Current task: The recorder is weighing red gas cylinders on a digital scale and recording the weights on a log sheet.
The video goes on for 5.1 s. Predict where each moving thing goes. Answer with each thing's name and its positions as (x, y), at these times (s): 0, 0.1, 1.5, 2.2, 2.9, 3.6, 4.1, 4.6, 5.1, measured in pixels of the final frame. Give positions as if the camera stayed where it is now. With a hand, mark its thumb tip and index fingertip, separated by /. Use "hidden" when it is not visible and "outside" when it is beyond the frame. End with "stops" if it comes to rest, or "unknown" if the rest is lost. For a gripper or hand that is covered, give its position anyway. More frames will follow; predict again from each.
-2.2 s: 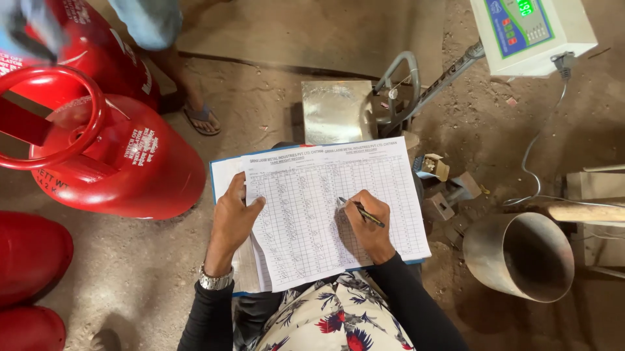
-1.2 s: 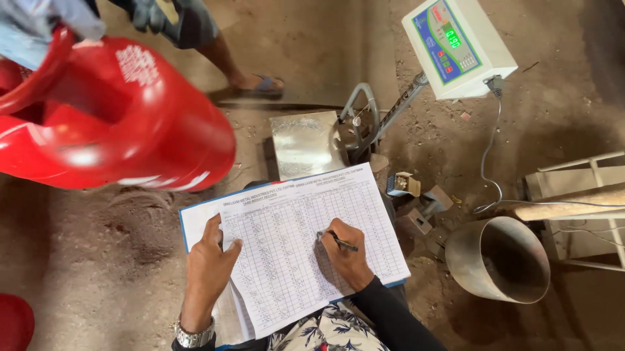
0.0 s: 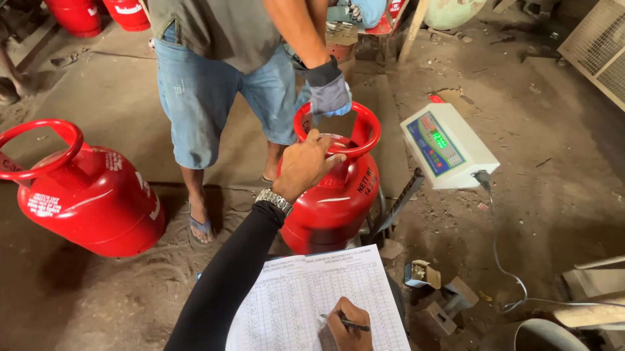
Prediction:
black pen: (349, 323) (350, 321) (313, 307) (290, 292) (296, 287) (297, 282) (329, 334) (297, 348) outside
log sheets in blue folder: (317, 307) (317, 307) (317, 307) (317, 307) (317, 307) (317, 307) (317, 307) (271, 330) (293, 320)
small white chalk piece: hidden hidden (335, 285) (362, 210) (351, 169) hidden hidden hidden hidden
left hand: (343, 159)/(331, 140) (343, 156)/(330, 140) (315, 282)/(327, 277) (303, 289)/(303, 292) (306, 284)/(308, 288) (308, 277)/(314, 281) (305, 302)/(324, 304) (239, 323)/(231, 309) (259, 310)/(252, 288)
right hand: (339, 314)/(346, 321) (338, 315)/(344, 322) (327, 311)/(330, 303) (359, 213)/(359, 209) (354, 178)/(357, 177) (343, 281)/(344, 279) (319, 330)/(322, 320) outside/(287, 346) (377, 336)/(382, 326)

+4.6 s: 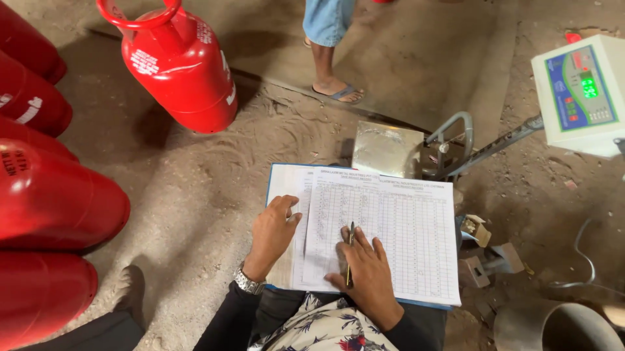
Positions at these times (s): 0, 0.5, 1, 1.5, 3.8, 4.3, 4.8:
black pen: (350, 253) (447, 290) (514, 315) (438, 305) (477, 45) (380, 155) (376, 247)
log sheets in blue folder: (361, 234) (372, 233) (385, 227) (383, 226) (395, 205) stops
red gas cylinder: (181, 68) (181, 68) (181, 68) (181, 68) (452, 95) (449, 100) (449, 100)
left hand: (299, 215)/(294, 200) (322, 210)/(320, 188) (402, 216)/(411, 188) (406, 227)/(411, 189) (480, 46)/(453, 41) (393, 128)/(392, 137) (384, 229)/(392, 233)
right hand: (327, 276)/(341, 248) (430, 269)/(438, 262) (519, 321)/(523, 282) (424, 286)/(426, 287) unknown

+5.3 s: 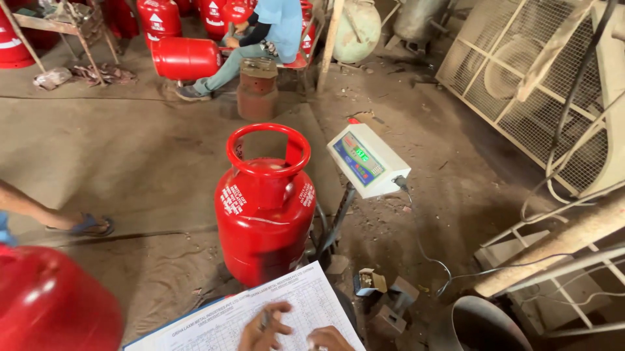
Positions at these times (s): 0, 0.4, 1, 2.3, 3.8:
black pen: (265, 321) (268, 305) (270, 303) outside outside
log sheets in blue folder: (269, 322) (269, 322) (269, 322) outside outside
small white chalk piece: (312, 345) (320, 211) (289, 231) hidden hidden
left hand: (277, 312)/(286, 306) (277, 297)/(279, 308) (279, 293)/(279, 305) (278, 346)/(261, 326) outside
right hand: (308, 342)/(309, 339) (315, 227)/(317, 227) (293, 226)/(295, 226) outside outside

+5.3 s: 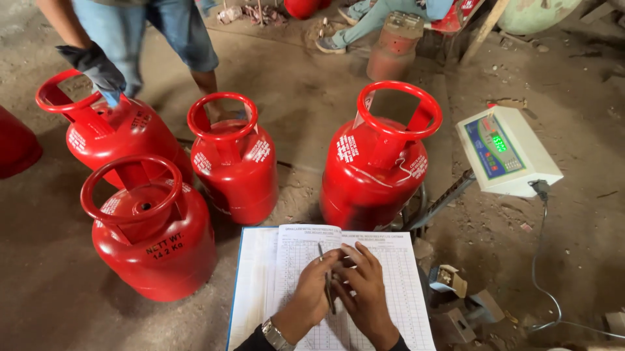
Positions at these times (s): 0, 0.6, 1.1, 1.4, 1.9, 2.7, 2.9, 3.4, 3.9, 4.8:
black pen: (326, 278) (342, 255) (346, 260) (346, 259) (348, 260) (346, 261) (344, 260) (341, 260) (334, 259) (363, 140)
red gas cylinder: (235, 168) (235, 168) (235, 168) (235, 168) (235, 168) (235, 168) (235, 168) (235, 168) (235, 168) (370, 175)
left hand: (333, 254)/(346, 251) (353, 252)/(345, 261) (356, 260)/(349, 263) (357, 259)/(350, 263) (359, 261)/(353, 264) (358, 260)/(352, 263) (357, 259)/(352, 261) (353, 259)/(352, 260) (350, 255)/(349, 260) (372, 139)/(371, 121)
right hand: (337, 280)/(339, 268) (368, 251)/(368, 249) (367, 251)/(366, 250) (367, 251)/(366, 250) (368, 252)/(369, 250) (371, 251)/(371, 251) (372, 250)/(371, 251) (373, 247)/(373, 247) (373, 244)/(372, 245) (376, 257)/(373, 257)

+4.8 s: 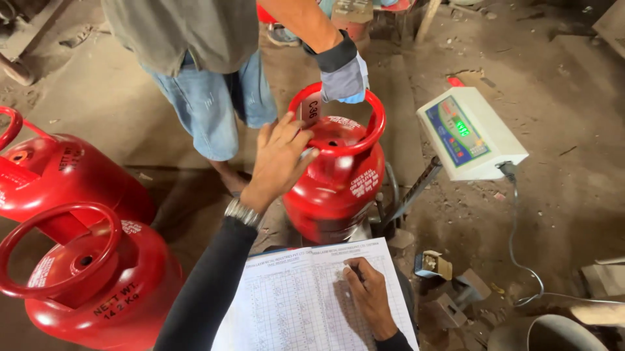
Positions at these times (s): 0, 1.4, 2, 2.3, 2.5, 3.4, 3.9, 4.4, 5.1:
black pen: (305, 153) (329, 133) (303, 262) (308, 267) (312, 267) (304, 301) (374, 319) (348, 316) (346, 315)
log sheets in blue folder: (312, 300) (312, 300) (312, 300) (312, 300) (312, 300) (312, 300) (298, 312) stops
small white chalk piece: (342, 274) (334, 273) (350, 261) (362, 203) (355, 156) hidden hidden hidden hidden
left hand: (314, 150)/(309, 131) (336, 132)/(334, 117) (314, 259)/(316, 271) (320, 262)/(317, 267) (321, 264)/(318, 265) (300, 278)/(325, 276) (328, 295)/(327, 282) (316, 297)/(316, 273) (316, 294)/(315, 269)
right hand: (346, 269)/(345, 269) (338, 266)/(338, 260) (352, 262)/(349, 252) (368, 205)/(368, 199) (361, 166)/(361, 163) (309, 310)/(305, 296) (365, 309)/(365, 307) (331, 305)/(331, 306) (330, 303)/(333, 310)

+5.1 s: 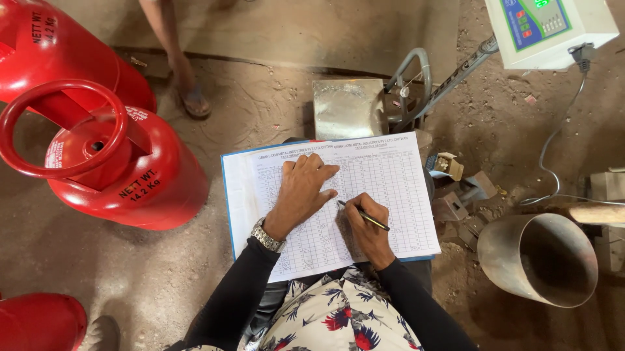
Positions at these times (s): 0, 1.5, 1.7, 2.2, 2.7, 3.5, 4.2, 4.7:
black pen: (364, 215) (341, 206) (319, 163) (327, 8) outside (386, 5) outside (310, 163)
small white chalk piece: hidden hidden (375, 182) (367, 188) (362, 192) (358, 194) (358, 196) hidden
red gas cylinder: (127, 168) (127, 168) (127, 168) (365, 66) (368, 62) (356, 63) (367, 68) (367, 68)
left hand: (336, 194)/(337, 170) (344, 180)/(356, 180) (335, 155)/(343, 158) (341, 11)/outside outside (395, 11)/outside outside (324, 161)/(329, 170)
right hand: (348, 204)/(351, 210) (355, 201)/(355, 188) (377, 186)/(377, 178) (371, 187)/(370, 180) (366, 190)/(364, 185) (359, 192)/(359, 187) (361, 194)/(358, 185) (356, 191)/(352, 183)

